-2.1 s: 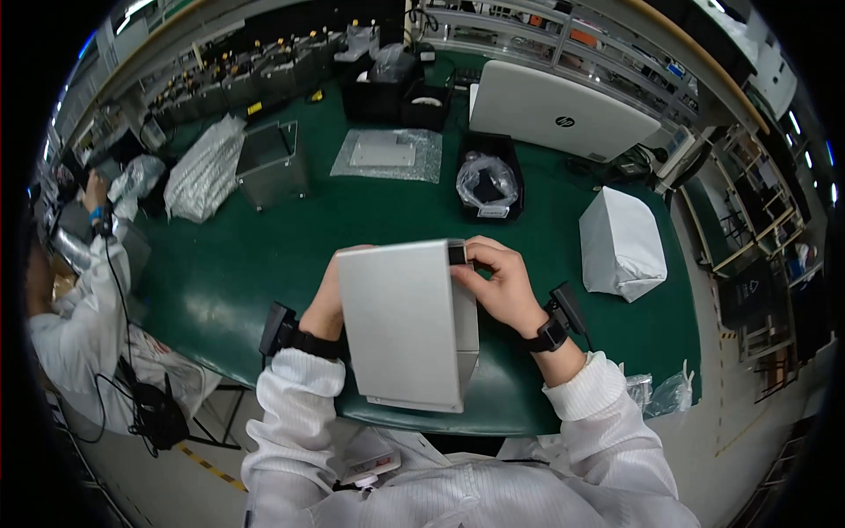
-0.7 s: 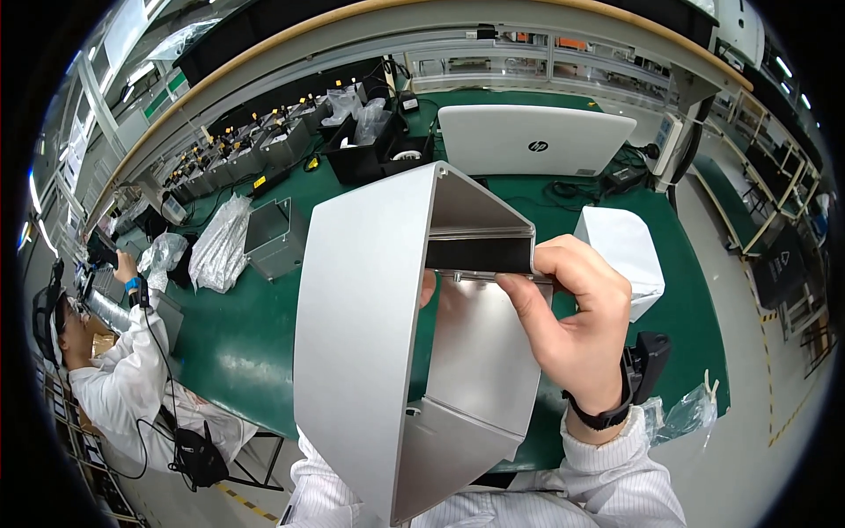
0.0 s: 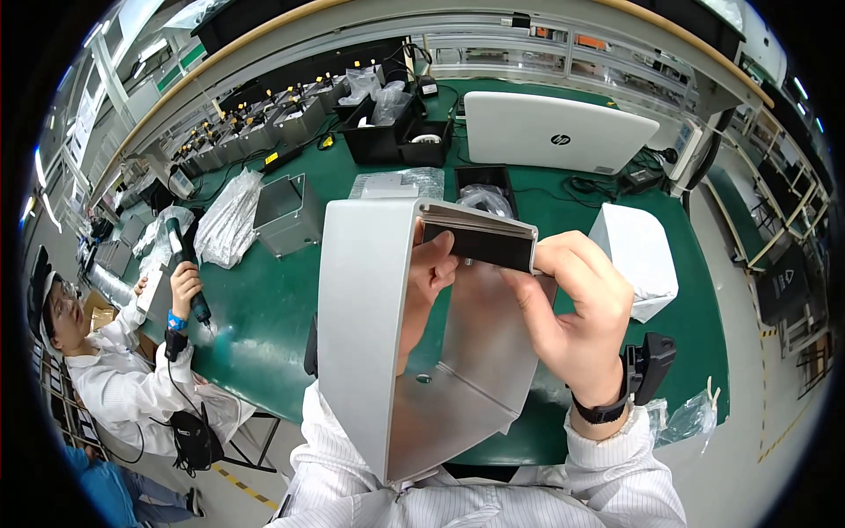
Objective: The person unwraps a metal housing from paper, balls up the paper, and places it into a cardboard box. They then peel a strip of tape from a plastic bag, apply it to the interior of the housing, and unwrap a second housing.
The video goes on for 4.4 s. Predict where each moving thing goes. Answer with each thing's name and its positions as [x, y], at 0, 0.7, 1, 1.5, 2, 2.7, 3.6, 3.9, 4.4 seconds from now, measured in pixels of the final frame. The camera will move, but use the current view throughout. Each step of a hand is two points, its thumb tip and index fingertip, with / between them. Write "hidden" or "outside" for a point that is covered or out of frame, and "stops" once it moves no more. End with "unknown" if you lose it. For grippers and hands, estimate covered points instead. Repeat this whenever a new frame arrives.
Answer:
silver metal housing: [420, 337] [480, 290] [499, 279] [526, 293] [522, 299] [411, 352] [390, 339] [387, 338] [318, 296]
left hand: [437, 240]/[446, 225] [428, 219]/[445, 209] [444, 218]/[470, 211] [442, 206]/[479, 206] [418, 206]/[458, 217] [296, 258]/[283, 258] [296, 236]/[282, 223] [303, 236]/[280, 212] [275, 256]/[257, 243]
right hand: [518, 276]/[525, 263] [564, 250]/[564, 233] [550, 237]/[555, 211] [535, 242]/[538, 220] [537, 254]/[539, 235] [442, 309]/[452, 303] [442, 376]/[438, 277] [424, 401]/[436, 297] [356, 348]/[364, 288]

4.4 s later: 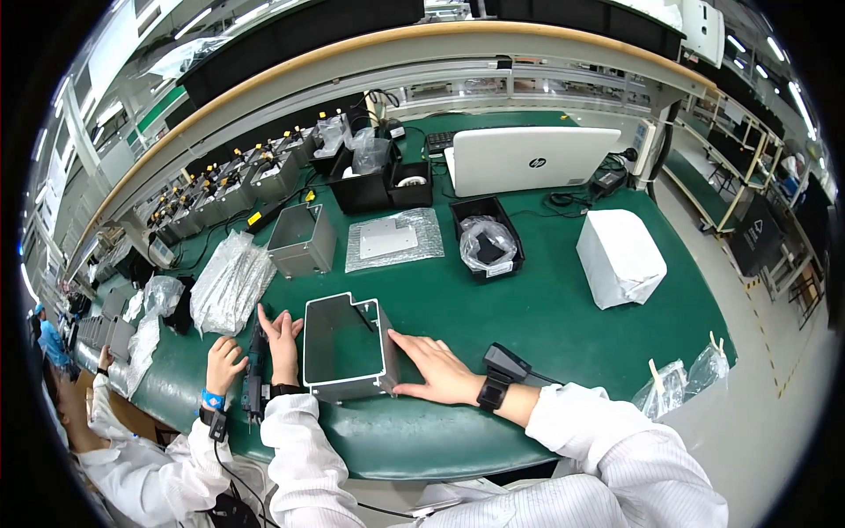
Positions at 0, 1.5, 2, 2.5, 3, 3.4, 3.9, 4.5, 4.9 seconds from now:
silver metal housing: [349, 347] [292, 310] stops
white wrapping paper: [621, 259] [621, 259] [621, 259] [621, 259] [590, 293] [566, 373] [492, 386] [489, 383] [483, 396]
left hand: [284, 315]/[260, 305] [321, 331]/[262, 324] [373, 379]/[330, 350] [504, 374]/[491, 338] [575, 334]/[545, 286] [504, 379]/[479, 329] [465, 371]/[430, 323] [549, 397]/[492, 315] [546, 407]/[482, 313]
right hand: [398, 391]/[394, 331] [392, 394]/[376, 378] [446, 355]/[435, 328] [631, 253]/[642, 232] [605, 307]/[606, 287] [571, 367]/[583, 335] [502, 329]/[507, 327] [501, 387]/[495, 368] [501, 387]/[497, 377]

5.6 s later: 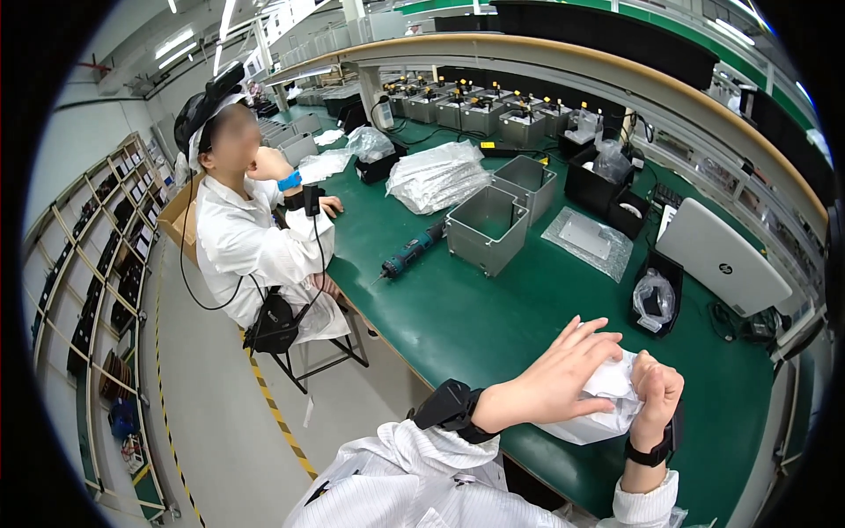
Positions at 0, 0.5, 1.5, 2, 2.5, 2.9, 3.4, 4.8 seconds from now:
silver metal housing: hidden hidden [576, 389] hidden hidden hidden hidden [578, 351]
white wrapping paper: [597, 399] [599, 390] [605, 333] [608, 325] [586, 319] [575, 333] [572, 335] [578, 331]
left hand: [604, 408]/[619, 355] [566, 368]/[598, 349] [556, 311]/[566, 292] [568, 346]/[572, 313] [543, 357]/[545, 328] [533, 365]/[535, 339] [531, 356]/[533, 327] [541, 365]/[543, 358]
right hand: [651, 366]/[645, 397] [701, 353]/[671, 393] [581, 381]/[610, 337] [580, 361]/[609, 324] [551, 372]/[580, 334] [554, 373]/[582, 336] [561, 377]/[584, 340] [632, 353]/[631, 338]

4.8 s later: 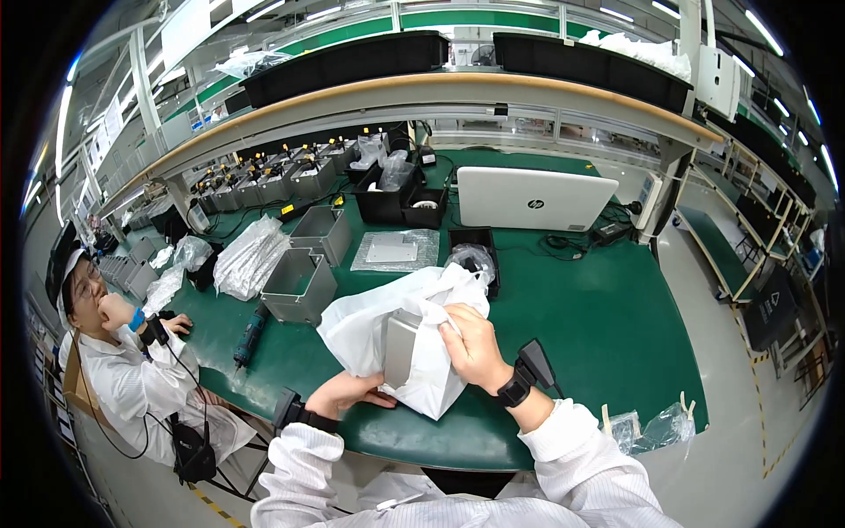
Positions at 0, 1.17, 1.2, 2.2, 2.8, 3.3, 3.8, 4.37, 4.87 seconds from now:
silver metal housing: [407, 350] [451, 356] [451, 354] [444, 353] [432, 356] [395, 354] [385, 362] [353, 361] [367, 348]
white wrapping paper: [403, 333] [453, 336] [453, 336] [403, 342] [408, 347] [402, 363] [343, 375] [287, 376] [444, 316]
left hand: [390, 378]/[394, 370] [409, 385]/[418, 371] [409, 384]/[417, 371] [411, 351]/[399, 330] [397, 346]/[415, 344] [355, 359]/[374, 352] [355, 369]/[373, 360] [342, 396]/[354, 382] [322, 375]/[342, 359]
right hand: [444, 327]/[437, 316] [498, 286]/[485, 290] [498, 285]/[487, 289] [491, 295]/[471, 302] [484, 290]/[462, 290] [479, 297]/[464, 302] [438, 354]/[430, 292] [403, 399]/[409, 348] [447, 338]/[433, 314]

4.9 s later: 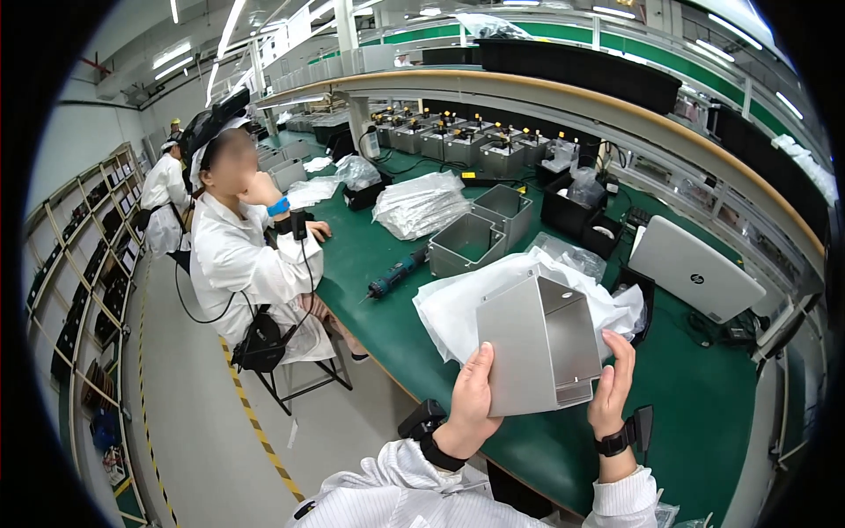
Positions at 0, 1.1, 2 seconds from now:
silver metal housing: [537, 343] [531, 361] [520, 357]
left hand: [482, 347]/[508, 342] [460, 344]/[489, 336] [453, 343]/[463, 367]
right hand: [608, 368]/[605, 340] [636, 400]/[651, 341] [592, 363]/[562, 347]

